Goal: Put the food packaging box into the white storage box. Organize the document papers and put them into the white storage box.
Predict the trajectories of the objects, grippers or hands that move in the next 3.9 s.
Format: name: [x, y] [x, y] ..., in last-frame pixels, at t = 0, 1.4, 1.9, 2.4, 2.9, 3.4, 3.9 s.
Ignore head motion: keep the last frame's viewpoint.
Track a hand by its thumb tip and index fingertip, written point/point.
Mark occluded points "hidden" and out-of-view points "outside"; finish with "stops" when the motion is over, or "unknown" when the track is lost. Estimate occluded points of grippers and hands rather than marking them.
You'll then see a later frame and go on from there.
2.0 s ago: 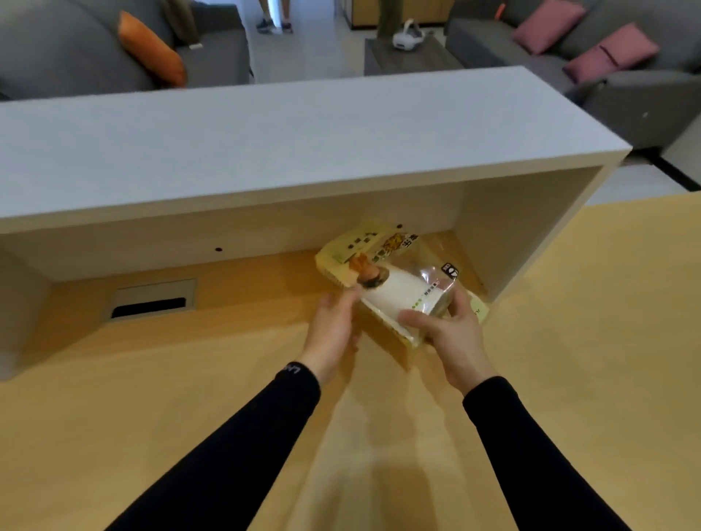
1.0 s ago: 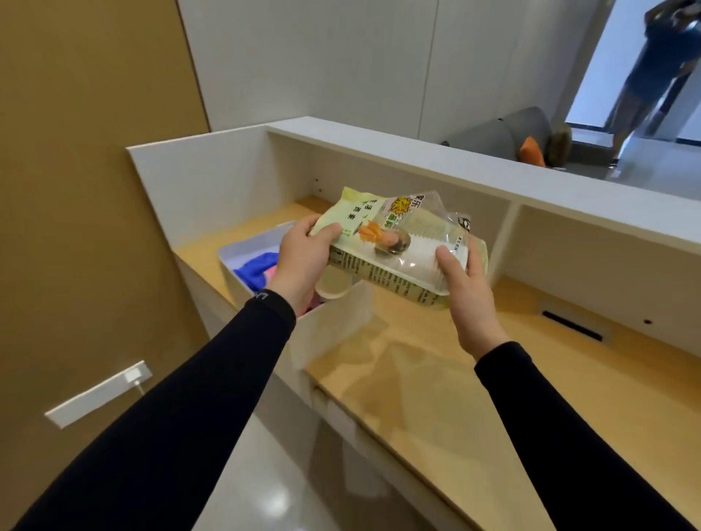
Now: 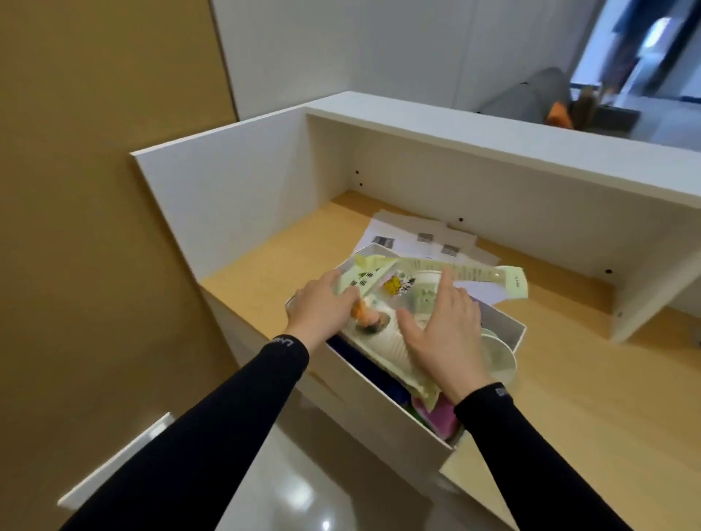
light green food packaging bag: [396, 317] [399, 351] stops
stack of printed document papers: [427, 246] [427, 246] [427, 246] [408, 258] [430, 271] [430, 268] [423, 257]
left hand: [355, 284]/[342, 266] [390, 250]/[386, 261] [356, 215]/[352, 215] [365, 233]/[355, 229] [412, 242]/[404, 248] [414, 252]/[418, 249] [399, 249]/[402, 242]
right hand: [402, 305]/[446, 267] [406, 275]/[404, 301] [454, 221]/[465, 233] [459, 287]/[459, 294] [457, 274]/[459, 273] [447, 267]/[449, 273] [447, 256]/[447, 257]

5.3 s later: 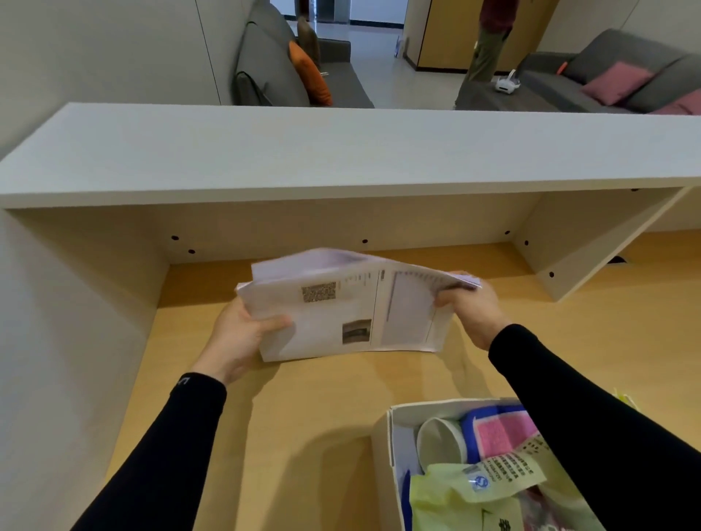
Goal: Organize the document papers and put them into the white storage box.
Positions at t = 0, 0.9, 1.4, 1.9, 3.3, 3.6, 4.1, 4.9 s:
stack of printed document papers: [356, 307] [598, 320] outside outside outside stops
small white paper sheet: hidden hidden hidden hidden [348, 369] [351, 373] [346, 317] outside
left hand: [292, 319]/[282, 289] [405, 280]/[383, 259] [464, 498]/[453, 482] [441, 499]/[454, 501] [350, 410]/[309, 377] [338, 389]/[304, 360] [324, 316]/[325, 309] [498, 513]/[453, 437]
right hand: [439, 304]/[433, 285] outside outside outside [634, 364]/[623, 333] [634, 387]/[623, 360] [589, 392]/[578, 365] outside

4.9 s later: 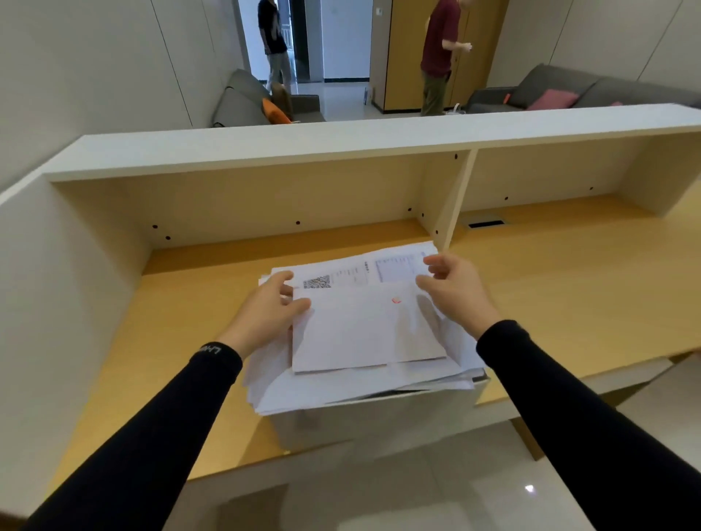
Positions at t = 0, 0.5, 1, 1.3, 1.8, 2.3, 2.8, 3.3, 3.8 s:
white storage box: [375, 414] [381, 412] [363, 470] outside outside outside outside outside outside
stack of printed document papers: [361, 323] [366, 324] [354, 373] [377, 476] outside outside outside outside [276, 511]
small white paper sheet: [365, 326] [371, 343] [365, 395] [396, 512] outside outside outside outside outside
left hand: [308, 298]/[295, 275] [303, 351]/[296, 348] [293, 408]/[284, 392] [297, 528]/[287, 515] outside outside outside outside outside
right hand: [419, 275]/[424, 256] [435, 334]/[431, 328] [425, 393]/[420, 375] [480, 510]/[469, 465] outside outside outside outside [313, 522]/[319, 508]

